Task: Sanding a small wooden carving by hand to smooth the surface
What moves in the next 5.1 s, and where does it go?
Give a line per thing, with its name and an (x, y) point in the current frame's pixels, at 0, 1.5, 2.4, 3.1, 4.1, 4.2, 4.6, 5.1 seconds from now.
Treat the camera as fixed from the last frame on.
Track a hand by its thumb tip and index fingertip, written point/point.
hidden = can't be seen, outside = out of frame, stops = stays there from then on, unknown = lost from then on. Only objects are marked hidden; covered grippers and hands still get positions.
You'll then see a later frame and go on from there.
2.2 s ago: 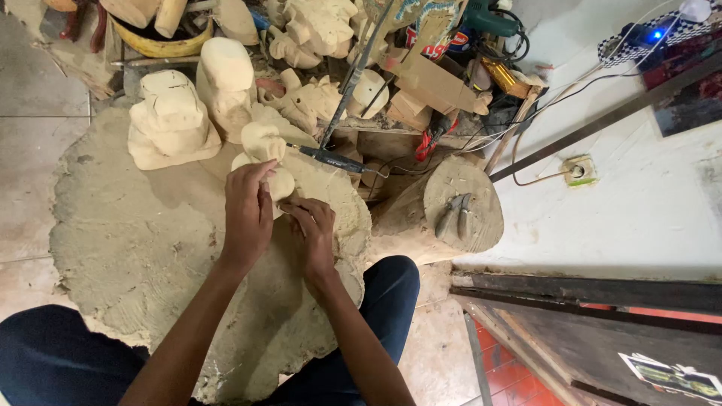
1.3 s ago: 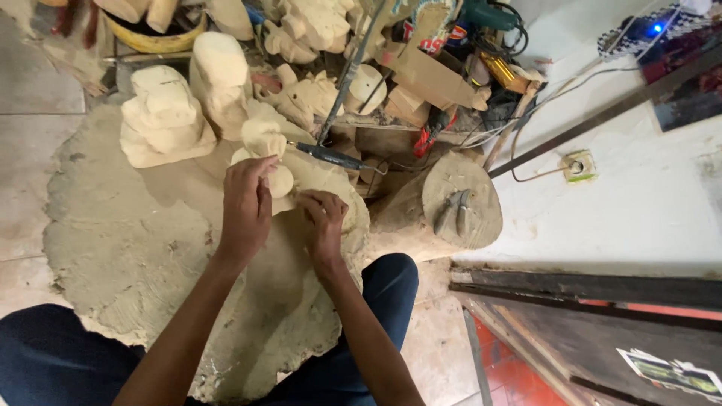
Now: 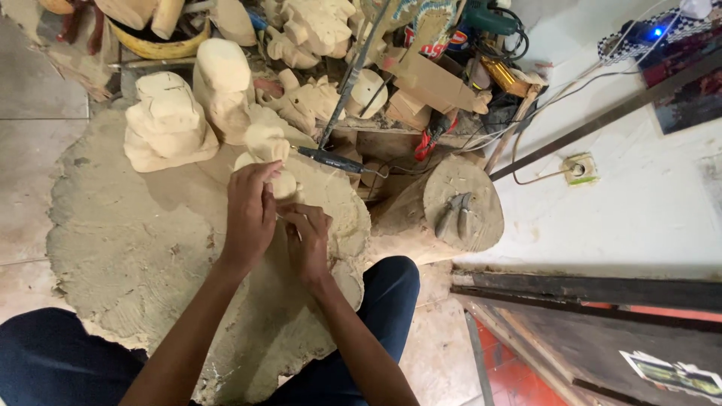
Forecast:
small folded piece of sandpaper: (281, 212) (289, 208) (305, 202) (300, 203) (307, 204) (299, 212) (301, 208) (302, 199)
left hand: (268, 186)/(282, 162) (277, 229)/(278, 182) (290, 228)/(278, 181) stops
right hand: (287, 217)/(280, 218) (298, 218)/(288, 214) (315, 208)/(306, 204) (305, 211)/(299, 207) (315, 212)/(308, 208) (306, 218)/(297, 213) (308, 218)/(299, 212) (313, 209)/(304, 202)

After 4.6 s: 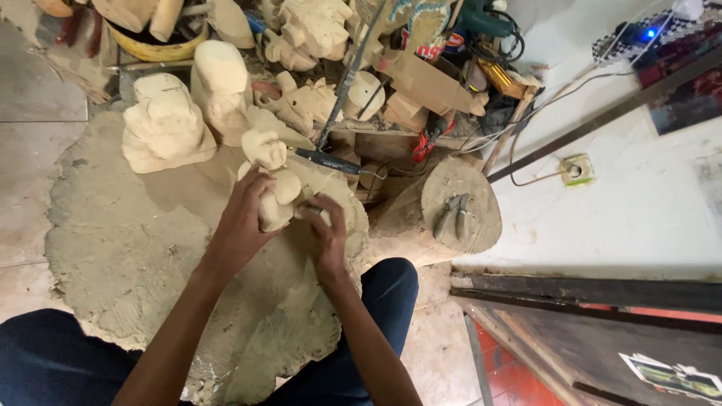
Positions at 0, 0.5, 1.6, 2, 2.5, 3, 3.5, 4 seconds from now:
small wooden figurine carving: (274, 182) (272, 182) (262, 196) (272, 207) (274, 204) stops
small folded piece of sandpaper: (299, 209) (300, 201) (310, 206) (311, 208) (309, 211) (301, 188) (299, 191) (296, 200)
left hand: (291, 225)/(275, 180) (288, 226)/(272, 181) (282, 249)/(259, 192) (280, 248)/(269, 206) (288, 244)/(263, 166) (271, 240)/(259, 167) (275, 244)/(270, 171) (271, 246)/(272, 177)
right hand: (306, 219)/(297, 213) (311, 210)/(302, 203) (316, 209)/(310, 202) (316, 213)/(310, 206) (314, 216)/(307, 210) (309, 193)/(299, 184) (303, 193)/(294, 189) (305, 207)/(294, 202)

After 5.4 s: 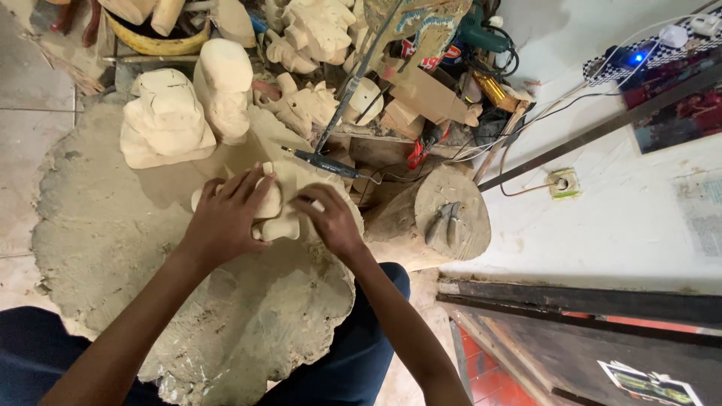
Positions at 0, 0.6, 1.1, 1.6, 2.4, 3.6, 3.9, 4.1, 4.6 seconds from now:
small folded piece of sandpaper: (293, 202) (289, 209) (291, 214) (292, 206) (294, 213) (294, 227) (302, 218) (299, 220) (295, 211)
right hand: (299, 207)/(291, 205) (297, 212)/(287, 212) (300, 216)/(291, 215) (295, 212)/(291, 208) (301, 221)/(292, 216) (297, 231)/(290, 227) (305, 225)/(298, 220) (301, 224)/(293, 222) (296, 216)/(291, 214)

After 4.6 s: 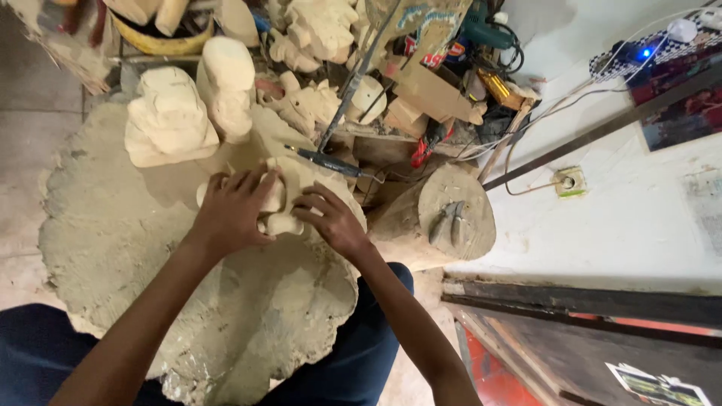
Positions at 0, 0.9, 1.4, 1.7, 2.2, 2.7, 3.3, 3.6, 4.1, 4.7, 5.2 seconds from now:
small wooden figurine carving: (273, 197) (272, 199) (271, 197) (272, 197) (273, 192) (278, 190) (285, 196) stops
small folded piece of sandpaper: (297, 210) (297, 214) (304, 211) (305, 209) (321, 210) (330, 197) (317, 202) (312, 198) (317, 190) (307, 192) (321, 189)
left hand: (273, 242)/(276, 174) (271, 243)/(276, 173) (272, 241)/(275, 171) (274, 239)/(274, 171) (276, 232)/(267, 159) (298, 235)/(263, 170) (305, 240)/(286, 173) (305, 235)/(277, 170) stops
right hand: (298, 214)/(293, 212) (298, 215)/(292, 216) (304, 215)/(303, 217) (305, 212)/(302, 213) (323, 208)/(318, 206) (329, 197)/(329, 194) (319, 205)/(316, 203) (315, 200)/(311, 199) (321, 193)/(316, 192) (308, 195)/(305, 194) (324, 193)/(320, 192)

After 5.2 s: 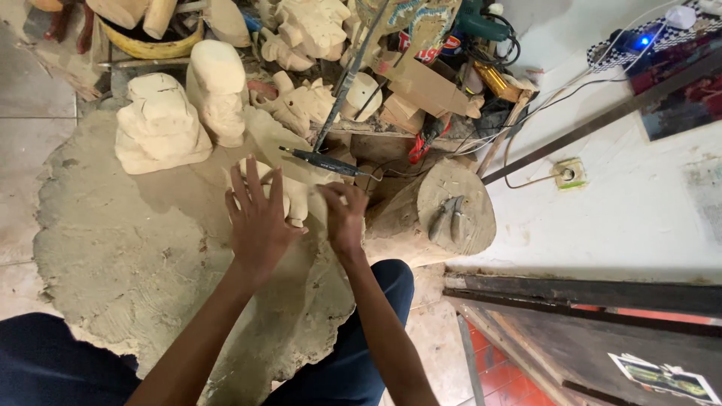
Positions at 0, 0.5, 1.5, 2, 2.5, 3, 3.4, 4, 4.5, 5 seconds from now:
small wooden figurine carving: (284, 195) (283, 197) (278, 194) (278, 196) (271, 198) stops
small folded piece of sandpaper: (319, 188) (306, 204) (311, 203) (309, 204) (308, 209) (303, 207) stops
right hand: (322, 192)/(318, 191) (310, 207)/(306, 203) (312, 207)/(309, 206) (311, 209)/(308, 205) (312, 210)/(308, 206) (307, 212)/(305, 204) (304, 216)/(300, 211) (306, 213)/(303, 207) stops

